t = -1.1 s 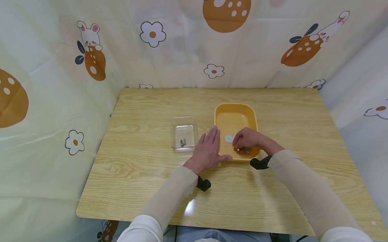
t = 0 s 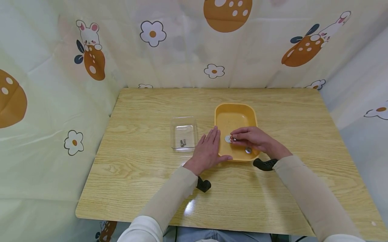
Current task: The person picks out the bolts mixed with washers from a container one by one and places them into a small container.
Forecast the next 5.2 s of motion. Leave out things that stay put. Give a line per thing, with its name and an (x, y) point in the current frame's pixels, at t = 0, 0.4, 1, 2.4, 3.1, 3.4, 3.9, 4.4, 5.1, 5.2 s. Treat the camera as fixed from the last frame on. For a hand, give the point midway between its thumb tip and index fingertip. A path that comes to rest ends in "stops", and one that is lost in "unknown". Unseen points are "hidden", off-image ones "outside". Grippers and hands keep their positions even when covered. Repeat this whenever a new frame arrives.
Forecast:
small metal bolt: (233, 140) (233, 137) (232, 133) (195, 136) (184, 139) (185, 139) stops
right hand: (237, 135) (237, 132) (236, 129) (203, 129) (192, 133) (193, 135) (193, 137) (191, 135) (206, 125) (209, 124)

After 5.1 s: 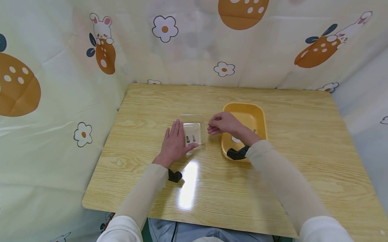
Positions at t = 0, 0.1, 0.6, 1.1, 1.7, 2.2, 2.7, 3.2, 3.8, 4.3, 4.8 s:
right hand: (214, 124) (217, 123) (232, 122) (245, 123) (251, 125) (255, 128) (257, 130) (252, 132) (250, 134) (249, 134) (249, 131)

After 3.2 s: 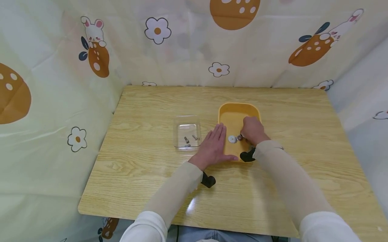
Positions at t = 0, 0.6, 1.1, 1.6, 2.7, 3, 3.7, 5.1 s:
small metal bolt: hidden hidden hidden (240, 134) (239, 131) (239, 130) (235, 128) (212, 126)
right hand: (248, 131) (246, 134) (245, 134) (245, 131) (242, 125) (242, 125) (239, 123) (215, 122)

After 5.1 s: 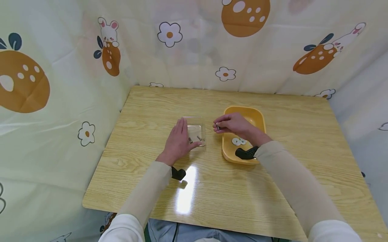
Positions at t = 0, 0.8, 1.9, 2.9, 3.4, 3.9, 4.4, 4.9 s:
small metal bolt: (218, 127) (198, 134) hidden (200, 139) stops
right hand: (221, 123) (202, 131) (201, 140) (206, 129) (221, 125) (239, 125) (253, 130) (258, 135)

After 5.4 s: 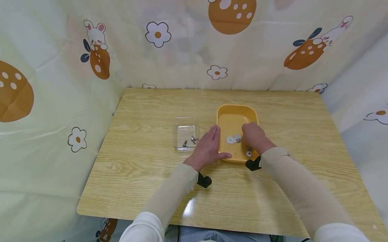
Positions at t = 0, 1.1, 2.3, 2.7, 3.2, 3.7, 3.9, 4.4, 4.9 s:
small metal bolt: hidden (238, 137) (236, 134) (237, 134) (236, 134) (230, 132) (228, 131) (222, 130) (213, 130)
right hand: (251, 135) (245, 140) (240, 133) (241, 132) (239, 129) (234, 127) (232, 127) (226, 126) (217, 125)

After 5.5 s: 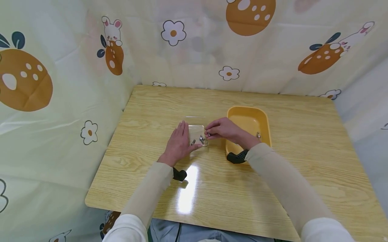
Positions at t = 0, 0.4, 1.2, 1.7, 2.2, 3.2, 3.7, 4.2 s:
small metal bolt: (208, 134) (201, 138) hidden hidden (204, 127) stops
right hand: (212, 130) (206, 134) (204, 136) (208, 132) (221, 126) (252, 125) (258, 126) (261, 129)

